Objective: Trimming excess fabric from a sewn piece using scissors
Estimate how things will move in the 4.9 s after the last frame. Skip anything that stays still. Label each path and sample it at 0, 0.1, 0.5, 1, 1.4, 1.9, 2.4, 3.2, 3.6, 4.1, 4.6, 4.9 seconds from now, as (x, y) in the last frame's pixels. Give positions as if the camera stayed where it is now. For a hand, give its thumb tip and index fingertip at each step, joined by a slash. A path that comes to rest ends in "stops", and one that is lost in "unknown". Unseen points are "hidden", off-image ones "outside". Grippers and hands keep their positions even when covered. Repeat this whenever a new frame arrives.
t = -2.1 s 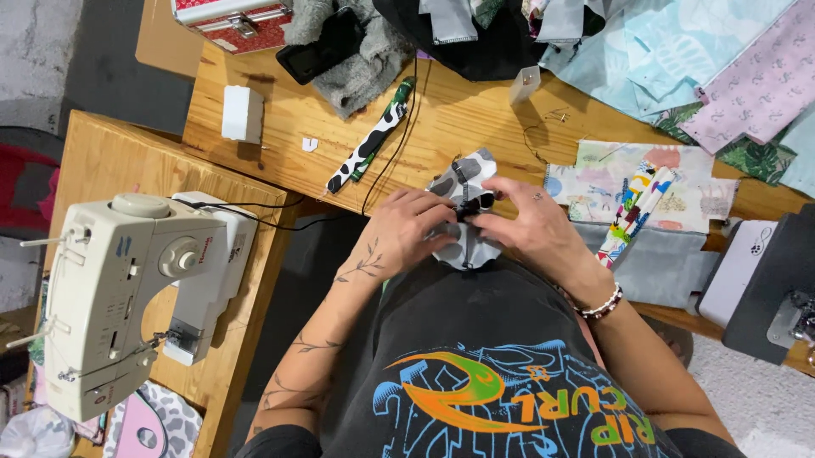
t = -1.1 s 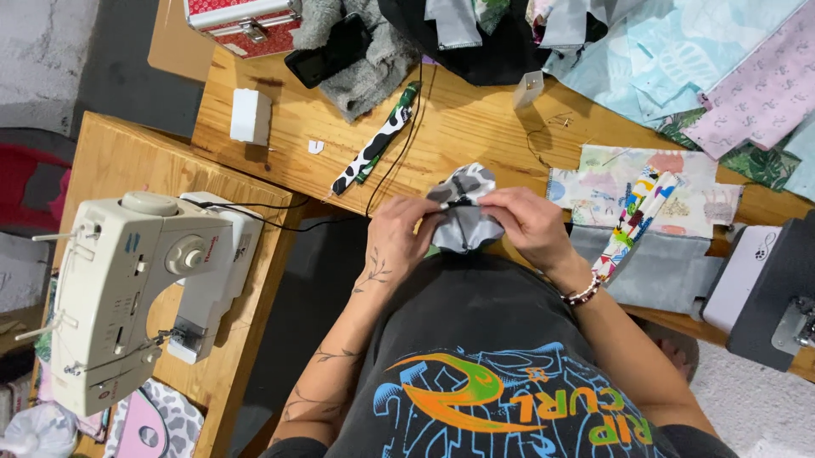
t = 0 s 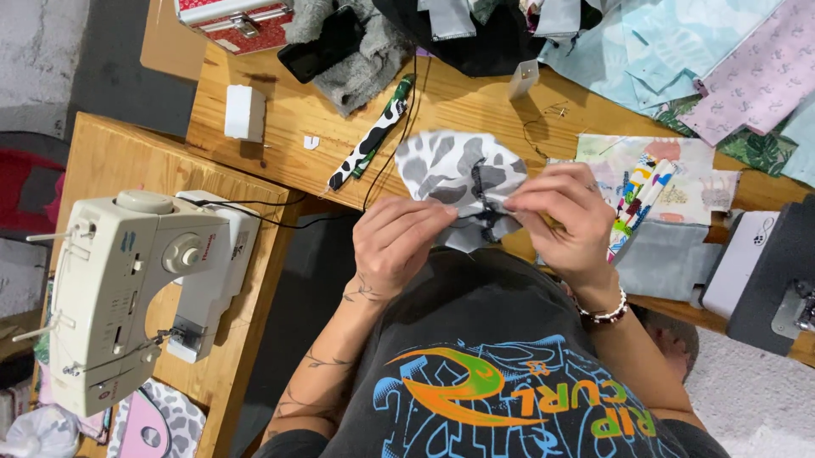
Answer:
grey and white cow-print fabric pouch: (463, 188) (465, 180) (478, 214) (497, 191) (486, 188) (506, 179) (509, 214) (498, 214) (467, 207) (481, 199) (471, 193) (473, 191)
left hand: (441, 215)/(455, 216) (444, 222)/(459, 224) (454, 224)/(456, 220) (484, 200)/(473, 181) (476, 199)/(461, 172) (479, 213)/(481, 220) (456, 221)/(448, 233) (446, 230)/(459, 229) (436, 199)/(453, 211) (455, 212)/(467, 203) (441, 193)/(440, 194) (449, 206)/(446, 191)
right hand: (510, 196)/(507, 200) (514, 203)/(511, 211) (518, 208)/(526, 209) (522, 185)/(524, 169) (520, 174)/(525, 160) (570, 195)/(580, 188) (572, 212)/(554, 213) (533, 222)/(516, 226) (508, 215)/(517, 203) (502, 217)/(524, 202) (492, 189)/(494, 180) (501, 201)/(497, 176)

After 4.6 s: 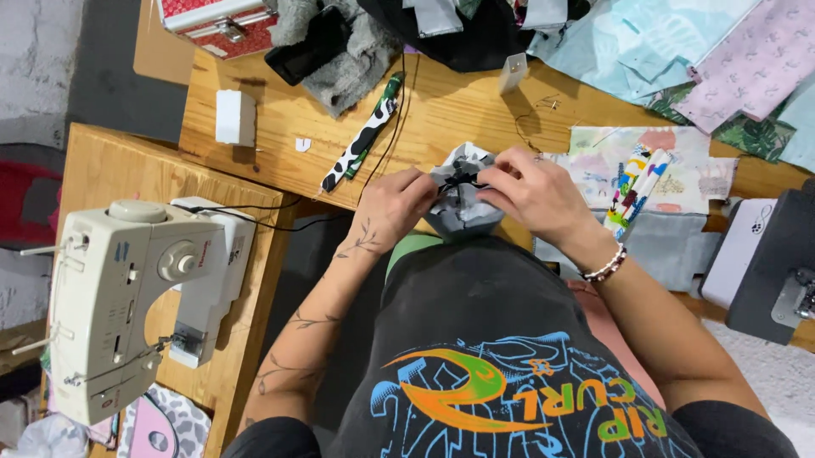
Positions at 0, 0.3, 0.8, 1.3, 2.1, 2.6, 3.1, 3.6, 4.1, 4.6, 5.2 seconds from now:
grey and white cow-print fabric pouch: (462, 191) (464, 189) (470, 195) (469, 184) (478, 178) (482, 180) (472, 189) (467, 186) (480, 199) (468, 192) (476, 195)
left hand: (433, 192)/(431, 193) (440, 205)/(436, 190) (453, 216)/(438, 206) (440, 204)/(441, 200) (437, 213)/(420, 230) (444, 207)/(433, 229) (436, 226)/(425, 237) (426, 245)/(397, 255) (418, 243)/(365, 269) (420, 242)/(381, 289) (415, 230)/(345, 283)
right hand: (482, 186)/(485, 177) (492, 197)/(487, 173) (499, 200)/(503, 187) (502, 187)/(500, 186) (540, 178)/(529, 178) (552, 177)/(536, 180) (556, 184)/(541, 195) (549, 211)/(547, 220) (553, 197)/(542, 195) (549, 215)/(562, 205) (577, 195)/(535, 221)

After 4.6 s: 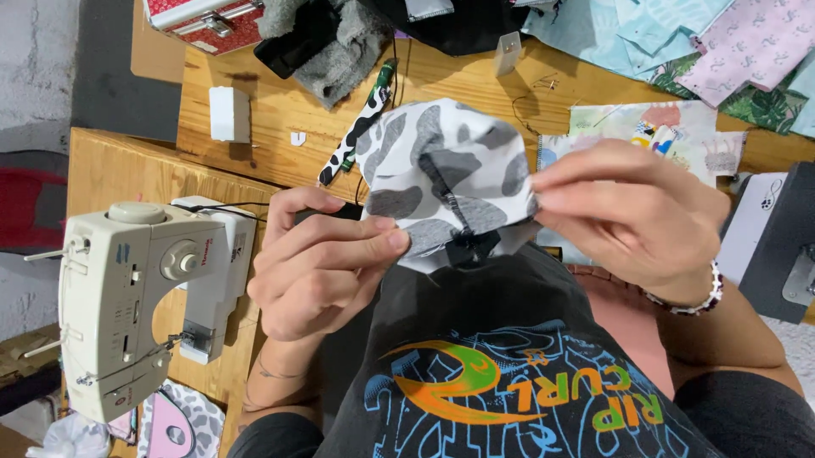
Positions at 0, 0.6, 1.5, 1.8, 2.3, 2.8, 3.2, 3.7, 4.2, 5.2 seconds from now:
grey and white cow-print fabric pouch: (448, 183) (456, 186) (449, 166) (456, 156) (450, 157) (466, 175) (472, 177) (472, 172) (467, 187) (466, 233)
left hand: (400, 237)/(362, 287) (396, 224)/(325, 282) (379, 171)/(295, 224) (389, 164)/(303, 219) (410, 175)/(339, 231) (402, 191)/(337, 240) (405, 188)/(329, 217) (417, 192)/(363, 203) (415, 202)/(411, 161) (410, 266)/(419, 264)
right hand: (534, 204)/(546, 193) (562, 181)/(518, 210) (566, 187)/(563, 120) (489, 204)/(531, 113) (490, 185)/(523, 143) (532, 179)/(543, 167) (529, 177)/(533, 153) (536, 149)/(544, 150) (537, 163)/(543, 163) (558, 256)/(532, 242)

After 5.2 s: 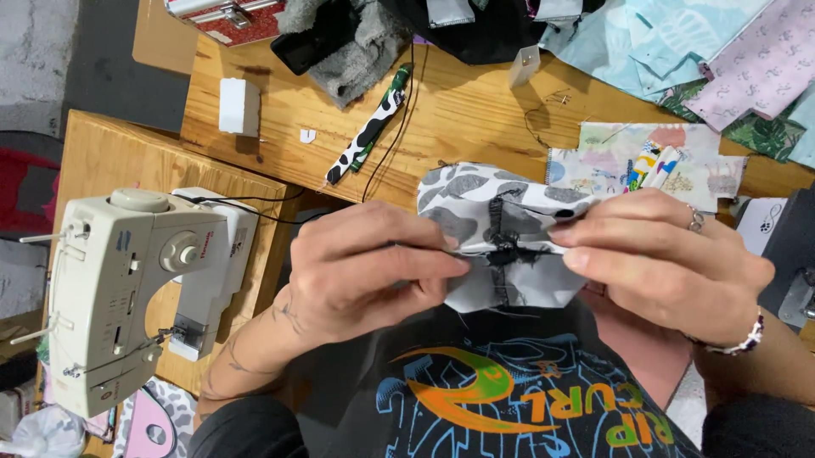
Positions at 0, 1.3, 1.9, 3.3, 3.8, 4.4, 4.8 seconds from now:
left hand: (453, 266)/(461, 264) (500, 328)/(513, 294) (496, 295)/(496, 279) (492, 317)/(469, 344) (501, 247)/(462, 213) (519, 247)/(502, 192) (508, 263)/(502, 250)
right hand: (594, 264)/(569, 249) (581, 325)/(569, 306) (542, 290)/(545, 281) (589, 351)/(643, 360) (572, 212)/(643, 204) (580, 209)/(613, 205) (565, 256)/(534, 235)

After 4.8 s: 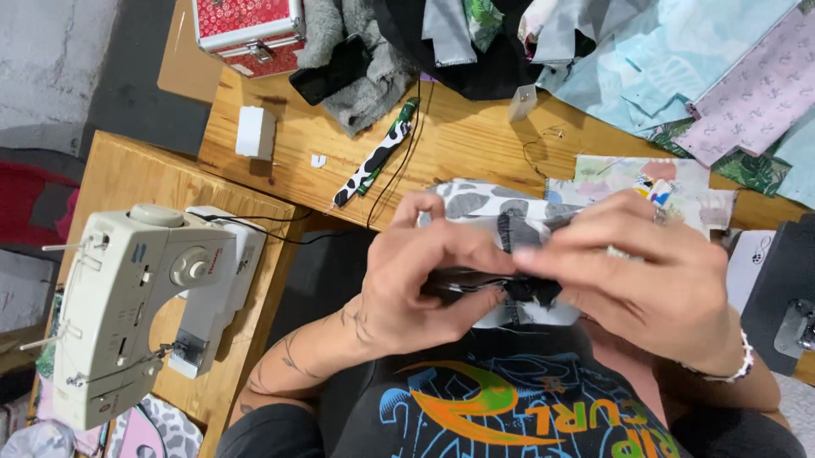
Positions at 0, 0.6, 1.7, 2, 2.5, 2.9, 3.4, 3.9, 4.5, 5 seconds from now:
grey and white cow-print fabric pouch: (507, 248) (506, 243) (513, 219) (510, 210) (513, 243) (499, 235) (377, 187) (373, 177) (379, 162) (373, 155)
left hand: (503, 277)/(497, 264) (508, 262)/(483, 245) (497, 265)/(454, 286) (496, 295)/(464, 300) (506, 272)/(470, 253) (494, 238)/(479, 199) (361, 187)/(303, 178) (357, 164)/(306, 151) (365, 158)/(311, 139) (331, 178)/(269, 172)
right hand: (554, 271)/(526, 252) (545, 242)/(534, 248) (560, 258)/(544, 261) (594, 296)/(542, 281) (550, 261)/(542, 255) (509, 234)/(522, 228) (565, 145)/(575, 134) (558, 146)/(574, 141) (565, 163)/(567, 165) (588, 157)/(586, 156)

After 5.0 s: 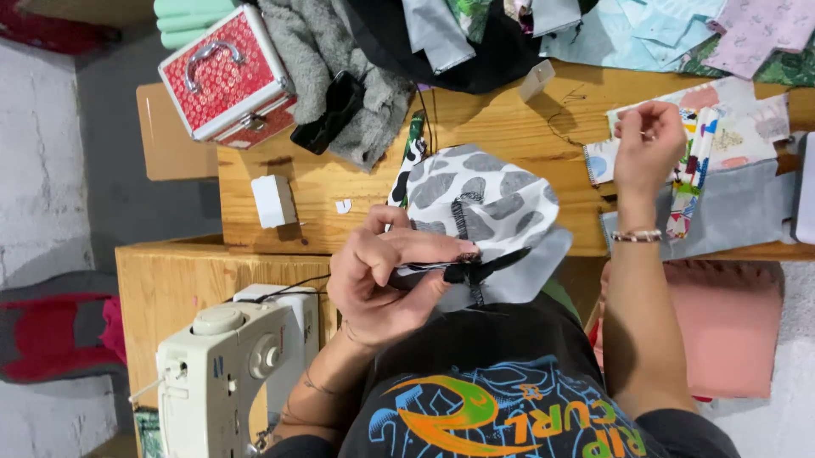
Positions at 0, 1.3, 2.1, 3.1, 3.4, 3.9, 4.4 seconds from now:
grey and white cow-print fabric pouch: (484, 225) (567, 239) (675, 269) (670, 244) (671, 247) (664, 256) (624, 246)
left hand: (443, 262)/(382, 282) (540, 221)/(520, 191) (626, 279)/(688, 264) (628, 294)/(631, 284) (633, 299)/(633, 288) (591, 282)/(576, 308) (579, 290)/(566, 302)
right hand: (633, 114)/(632, 115) (588, 209)/(666, 168) (692, 249)/(814, 221) (689, 225)/(709, 217) (711, 212)/(718, 212) (718, 219)/(784, 184) (689, 186)/(718, 211)

